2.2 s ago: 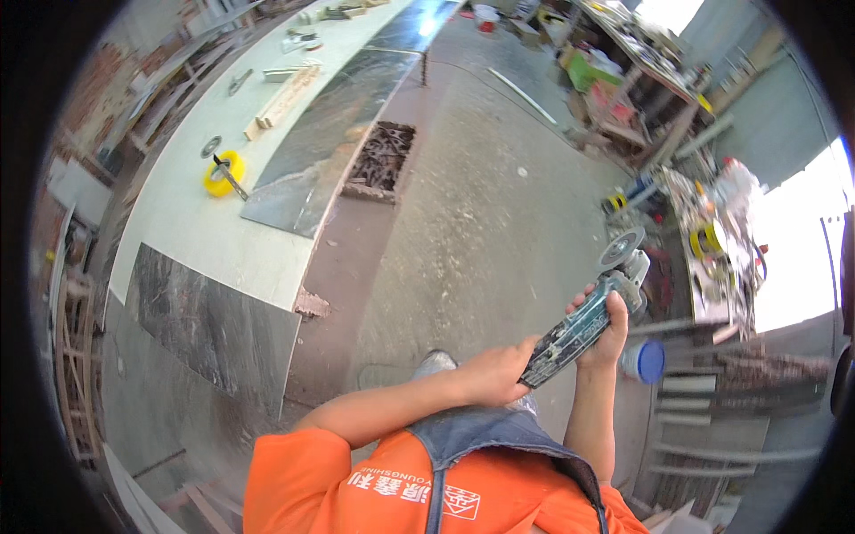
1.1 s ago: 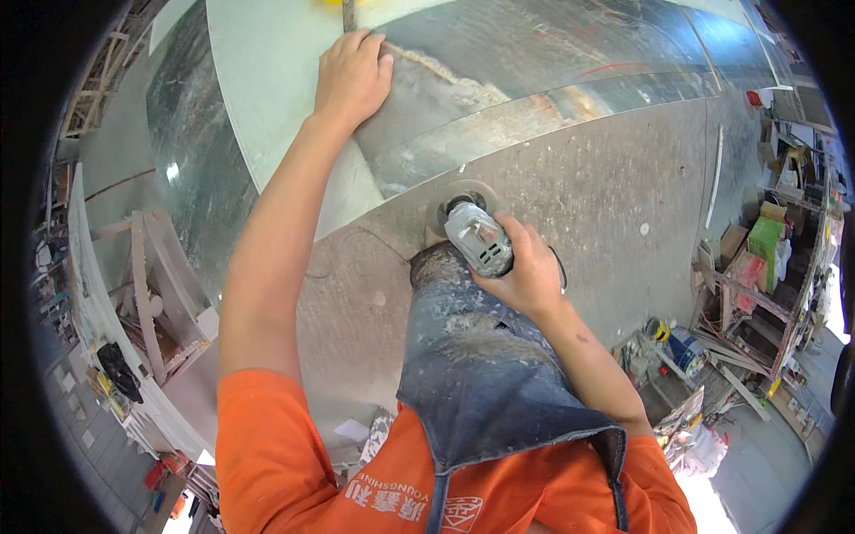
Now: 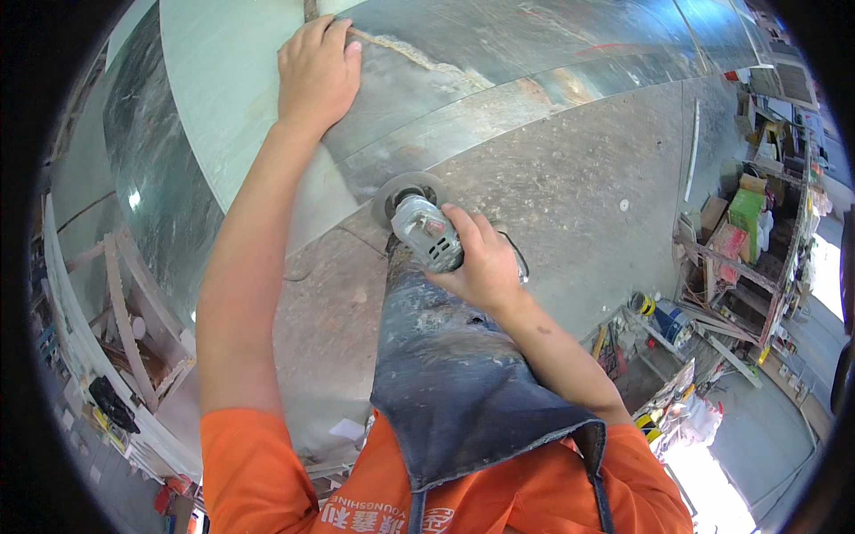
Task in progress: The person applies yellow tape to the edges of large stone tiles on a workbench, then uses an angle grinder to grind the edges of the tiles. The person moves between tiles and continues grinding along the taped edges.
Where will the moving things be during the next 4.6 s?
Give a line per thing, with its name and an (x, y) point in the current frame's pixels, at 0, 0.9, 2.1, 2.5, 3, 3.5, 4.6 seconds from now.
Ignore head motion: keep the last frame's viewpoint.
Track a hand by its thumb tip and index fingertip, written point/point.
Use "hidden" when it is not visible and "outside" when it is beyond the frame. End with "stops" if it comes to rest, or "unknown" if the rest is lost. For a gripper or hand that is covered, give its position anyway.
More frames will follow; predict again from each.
teal angle grinder: (430, 235) (619, 131) (699, 144) (677, 122) (680, 116) (696, 121) (727, 90)
left hand: (355, 45)/(346, 19) (287, 78)/(286, 52) (366, 46)/(342, 32) (602, 27)/(594, 5) (606, 29)/(599, 6) (632, 31)/(631, 13) (662, 50)/(657, 34)
right hand: (434, 271)/(447, 205) (600, 148)/(633, 125) (692, 151)/(705, 142) (678, 149)/(686, 113) (681, 141)/(687, 106) (695, 139)/(703, 111) (726, 99)/(730, 89)

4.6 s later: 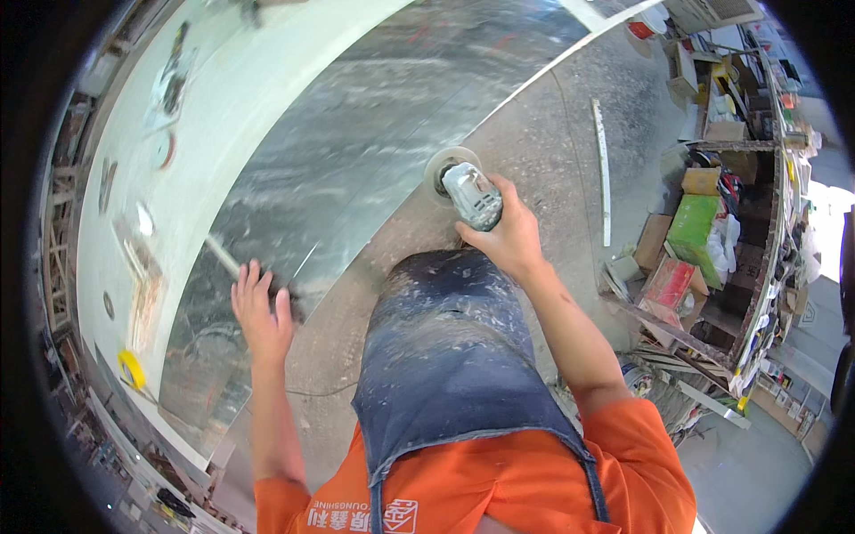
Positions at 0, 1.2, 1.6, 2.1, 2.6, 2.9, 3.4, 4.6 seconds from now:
teal angle grinder: (472, 195) (536, 141) (554, 120) (620, 102) (645, 84) (666, 72) (674, 70) (627, 65)
left hand: (280, 294)/(269, 272) (418, 22)/(391, 11) (419, 26)/(393, 13) (417, 30)/(391, 17) (407, 38)/(386, 22) outside outside outside
right hand: (465, 226)/(491, 176) (540, 173)/(546, 120) (553, 148)/(567, 103) (613, 91)/(628, 90) (638, 91)/(651, 80) (661, 80)/(672, 68) (672, 81)/(678, 63) (644, 92)/(629, 49)

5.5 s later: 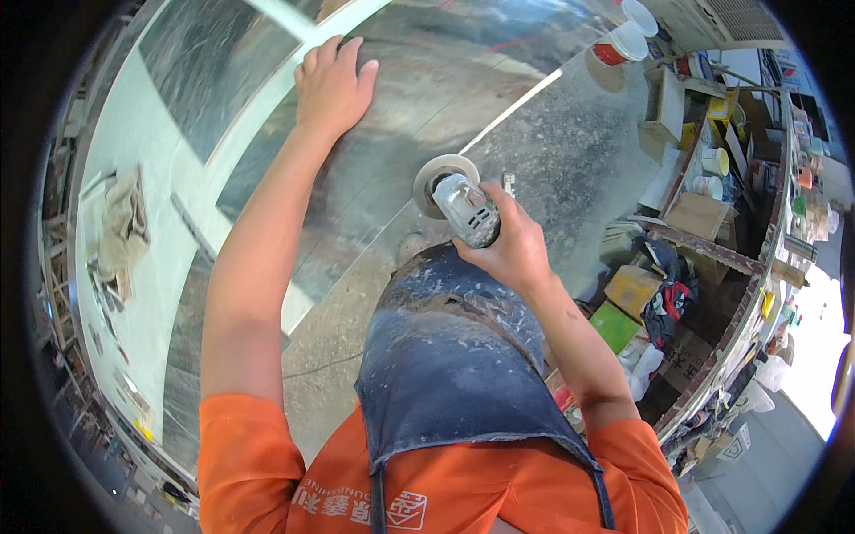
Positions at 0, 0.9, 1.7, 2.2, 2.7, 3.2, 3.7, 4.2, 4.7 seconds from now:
teal angle grinder: (465, 210) (552, 141) (642, 67) (643, 144) (692, 171) hidden hidden (277, 133) (252, 187)
left hand: (373, 64)/(358, 38) (442, 10)/outside (430, 16)/outside (438, 16)/outside (364, 195)/(328, 176) (344, 240)/(302, 221) (342, 243)/(305, 225) (354, 265)/(326, 236) (357, 274)/(334, 243)
right hand: (462, 242)/(485, 185) (556, 174)/(569, 119) (631, 71)/(650, 66) (645, 127)/(648, 129) (703, 147)/(687, 147) unknown

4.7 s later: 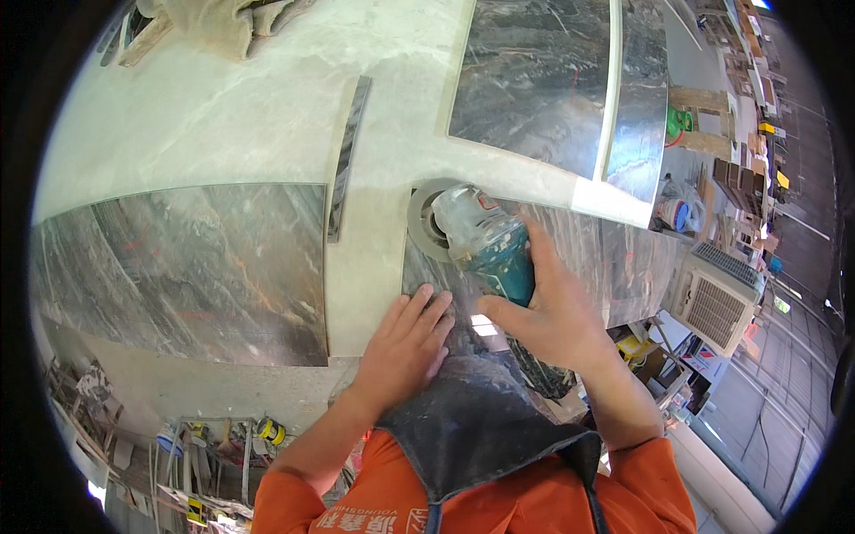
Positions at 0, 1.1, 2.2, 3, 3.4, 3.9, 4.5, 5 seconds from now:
teal angle grinder: (497, 260) (582, 262) (677, 267) (636, 355) (550, 447) (382, 431) (69, 263) (45, 253)
narrow dark stone strip: (349, 158) (349, 158) (349, 158) (335, 134) (353, 67) (306, 68) stops
left hand: (441, 352)/(450, 321) (417, 350)/(427, 320) (381, 334)/(385, 320) (333, 179)/(312, 141) (368, 60)/(353, 42) (94, 258)/(84, 239) (89, 296)/(81, 273) (89, 306)/(85, 289)
right hand: (490, 299)/(528, 214) (577, 293)/(605, 239) (673, 273)/(681, 267) (651, 352)/(646, 334) (558, 454)/(571, 410) (370, 444)/(408, 389) (64, 298)/(75, 232) unknown

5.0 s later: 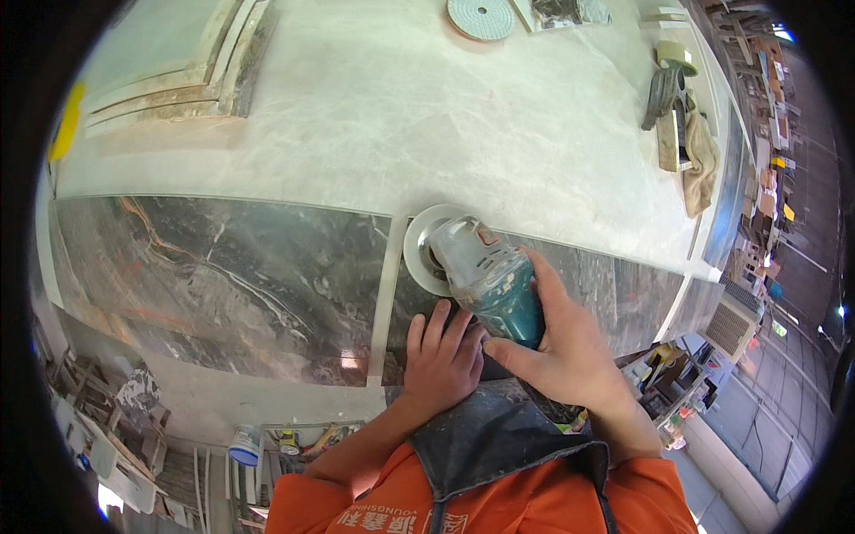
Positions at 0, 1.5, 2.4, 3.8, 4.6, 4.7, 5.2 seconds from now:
teal angle grinder: (497, 291) (662, 311) (627, 395) (94, 338) (56, 250) (56, 246) (53, 240)
left hand: (476, 348)/(475, 328) (420, 334)/(411, 317) (364, 308)/(361, 273) (73, 183)/(71, 167) unknown
right hand: (498, 345)/(528, 246) (657, 326)/(673, 306) (637, 393)/(637, 366) (83, 363)/(109, 304) (51, 289)/(61, 223) (51, 286)/(61, 221) (46, 279)/(59, 214)

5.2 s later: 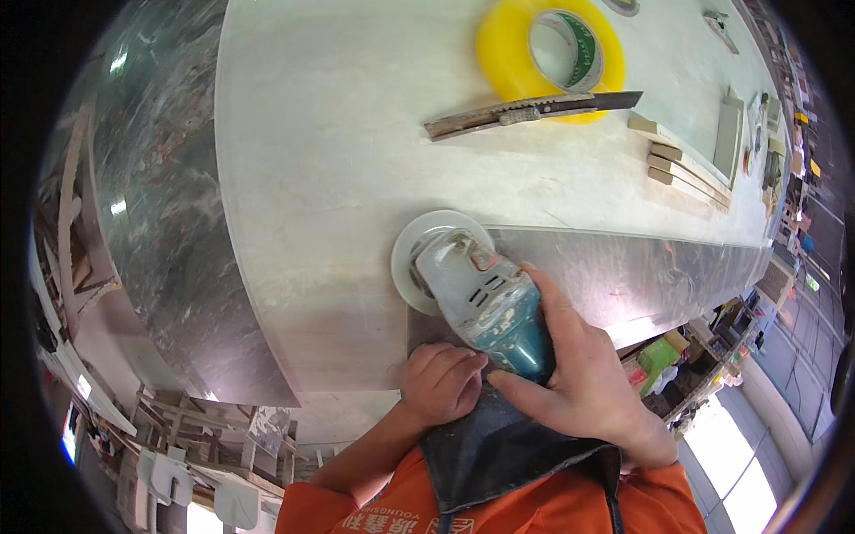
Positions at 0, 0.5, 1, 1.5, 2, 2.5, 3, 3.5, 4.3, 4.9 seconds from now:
teal angle grinder: (492, 310) (550, 298) (654, 286) (705, 281) (716, 287) (715, 284) (695, 295) (666, 388) (342, 528) (242, 502)
left hand: (472, 369)/(481, 358) (459, 361)/(470, 357) (425, 344)/(424, 333) (373, 331)/(355, 320) (353, 321)/(332, 318) (349, 319)/(331, 320) (384, 325)/(365, 316) (468, 335)/(453, 320) (190, 457)/(177, 447) (99, 348)/(95, 333)
right hand: (502, 378)/(529, 264) (553, 367)/(584, 269) (646, 330)/(670, 272) (700, 304)/(715, 275) (712, 302)/(723, 285) (711, 301)/(722, 282) (690, 328)/(704, 284) (675, 394)/(669, 355) outside/(311, 507) (257, 527)/(238, 481)

